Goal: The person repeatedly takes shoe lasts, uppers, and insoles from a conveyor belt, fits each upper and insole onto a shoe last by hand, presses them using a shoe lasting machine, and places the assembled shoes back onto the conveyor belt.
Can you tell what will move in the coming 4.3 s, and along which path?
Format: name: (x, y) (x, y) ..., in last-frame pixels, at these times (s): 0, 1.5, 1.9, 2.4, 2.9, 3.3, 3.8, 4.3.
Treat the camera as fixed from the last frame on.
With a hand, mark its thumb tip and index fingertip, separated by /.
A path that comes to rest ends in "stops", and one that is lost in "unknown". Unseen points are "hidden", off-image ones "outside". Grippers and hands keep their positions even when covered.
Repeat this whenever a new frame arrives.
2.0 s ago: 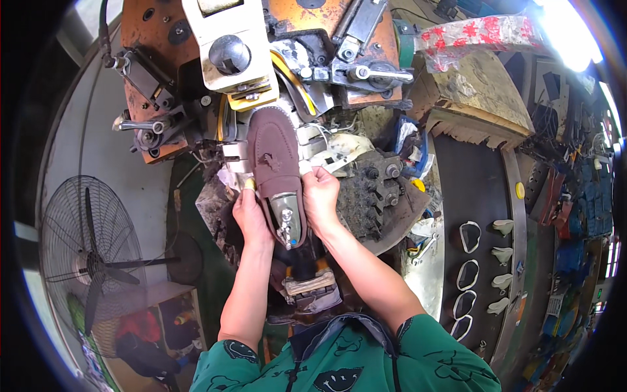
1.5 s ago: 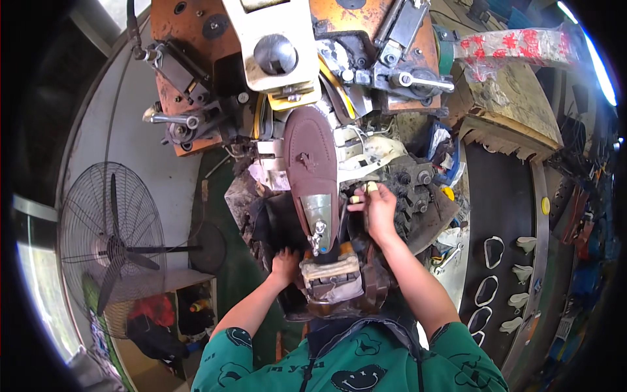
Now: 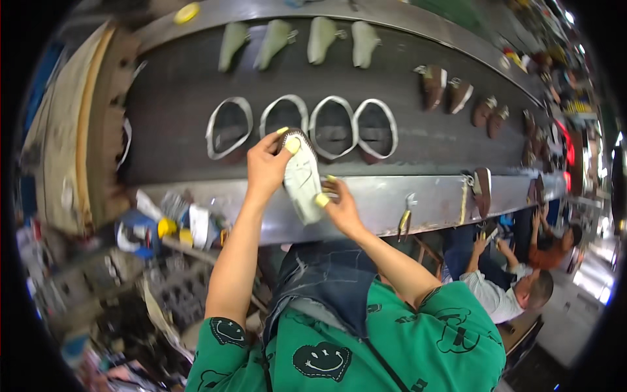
brown loafer on green last: (302, 176) (423, 83) stops
brown loafer upper with white edge: (376, 129) (324, 143) (218, 218) (183, 351) (185, 369) (184, 370) (185, 364) (184, 360)
green shoe last: (364, 44) (352, 144) (245, 231) (198, 361) (199, 380) (197, 381) (200, 374) (204, 360)
left hand: (294, 144)/(289, 132) (288, 148)/(294, 129) (163, 223)/(165, 217) (165, 379)/(160, 371) (191, 385)/(190, 381) (191, 388)/(189, 384) (197, 381)/(193, 376) (261, 319)/(254, 316)
right hand: (318, 199)/(329, 178) (384, 117)/(373, 117) (264, 201)/(258, 205) (173, 340)/(176, 341) (177, 365)/(180, 369) (175, 367)/(179, 371) (177, 363)/(182, 364) (173, 336)/(179, 337)

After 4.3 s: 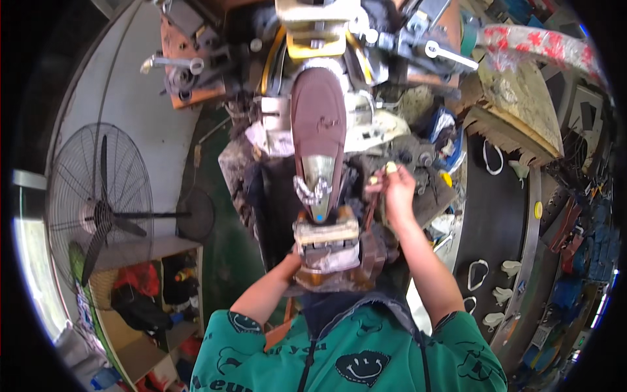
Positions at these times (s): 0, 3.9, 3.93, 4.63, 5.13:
brown loafer on green last: hidden (462, 317) (465, 322) (459, 372) (459, 372)
brown loafer upper with white edge: (458, 329) (458, 329) (458, 329) (429, 356) (465, 335)
green shoe last: (493, 319) (493, 319) (493, 319) (483, 330) (475, 338)
left hand: (325, 250)/(327, 240) (476, 316)/(476, 311) (478, 322)/(478, 317) (474, 323)/(484, 319) (473, 321)/(474, 318)
right hand: (391, 167)/(383, 172) (426, 330)/(425, 326) (427, 334)/(426, 331) (427, 350)/(426, 352) (469, 361)/(469, 358)

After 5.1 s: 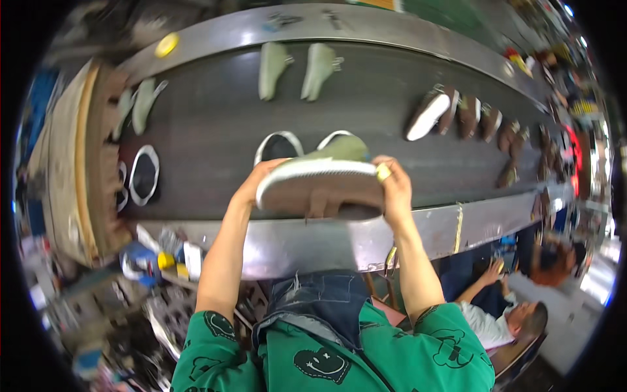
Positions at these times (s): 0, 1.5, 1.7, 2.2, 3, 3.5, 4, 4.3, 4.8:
brown loafer upper with white edge: (321, 190) outside outside outside stops
green shoe last: (333, 154) outside stops
left hand: (294, 180)/(296, 164) outside outside outside/(194, 391) outside/(197, 387) outside/(231, 389) (240, 377)/(241, 376) (263, 363)/(258, 362) outside
right hand: (378, 172)/(372, 170) (178, 374)/(182, 374) (181, 381)/(185, 380) (175, 383)/(180, 385) (180, 382)/(183, 384) (172, 344)/(169, 338) (177, 311)/(175, 303) (187, 324)/(185, 320) (205, 386)/(203, 387)

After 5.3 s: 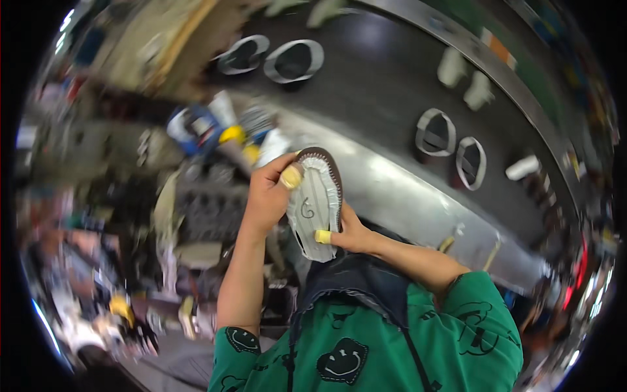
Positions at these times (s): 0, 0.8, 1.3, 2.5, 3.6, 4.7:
brown loafer upper with white edge: (316, 201) (504, 147) stops
green shoe last: (315, 211) (517, 154) stops
brown loafer upper with white edge: (471, 163) (493, 163) (498, 136) (209, 251) (152, 291) (167, 273)
green shoe last: (478, 90) (481, 94) (458, 121) (257, 244) (177, 294) (199, 276)
left hand: (294, 173)/(301, 161) (472, 106)/(467, 94) (446, 113)/(443, 108) (175, 221)/(174, 232) (152, 304)/(153, 300) (212, 294)/(214, 291)
right hand: (316, 239)/(314, 190) (458, 197)/(459, 196) (493, 157)/(489, 157) (234, 200)/(242, 205) (155, 275)/(156, 282) (179, 243)/(183, 247)

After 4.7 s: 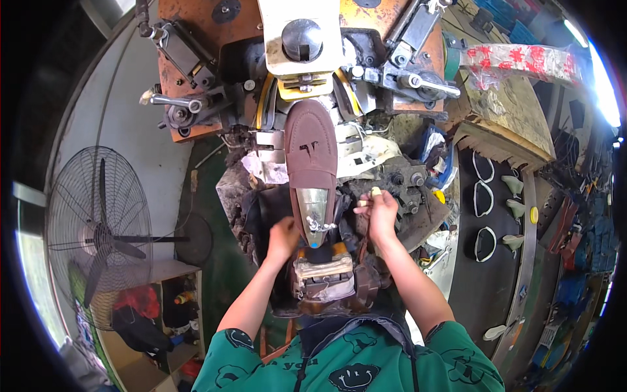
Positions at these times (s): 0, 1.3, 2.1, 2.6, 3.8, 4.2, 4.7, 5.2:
brown loafer upper with white edge: hidden (474, 307) (466, 371) stops
green shoe last: hidden (471, 311) (471, 369) stops
brown loafer upper with white edge: (460, 346) (460, 346) (445, 362) (472, 357) (438, 279) (441, 292) (454, 298) (461, 304)
green shoe last: (495, 332) (495, 332) (491, 345) (477, 336) (442, 312) (438, 325) (451, 325) (458, 329)
left hand: (297, 226)/(298, 225) (479, 291)/(476, 282) (475, 348)/(482, 340) (475, 329)/(474, 324) (468, 274)/(474, 249) (459, 266)/(458, 249) (474, 270)/(470, 261) (481, 277)/(477, 272)
right hand: (374, 189)/(367, 192) (436, 314)/(452, 292) (425, 363)/(426, 364) (466, 360)/(467, 359) (430, 298)/(426, 286) (458, 293)/(467, 283) (473, 277)/(478, 270) (476, 286)/(478, 279)

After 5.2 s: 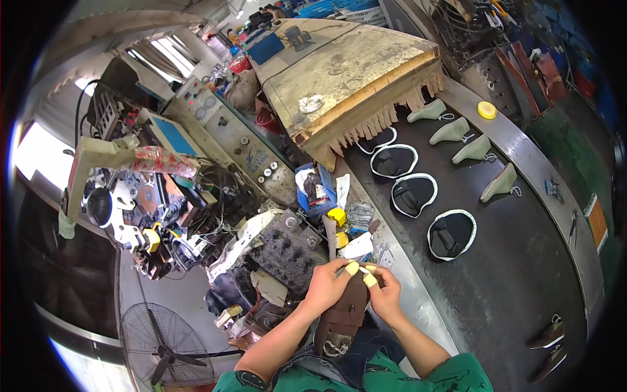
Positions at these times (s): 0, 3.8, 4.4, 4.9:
brown loafer upper with white edge: (344, 306) (213, 264) (234, 265) (234, 265)
green shoe last: (338, 335) (227, 282) (258, 283) (258, 283)
left hand: (352, 267)/(350, 263) (201, 275)/(204, 269) (223, 317)/(226, 317) (268, 339)/(273, 340)
right hand: (366, 276)/(365, 268) (215, 260)/(214, 258) (281, 237)/(292, 230) (292, 253)/(300, 245)

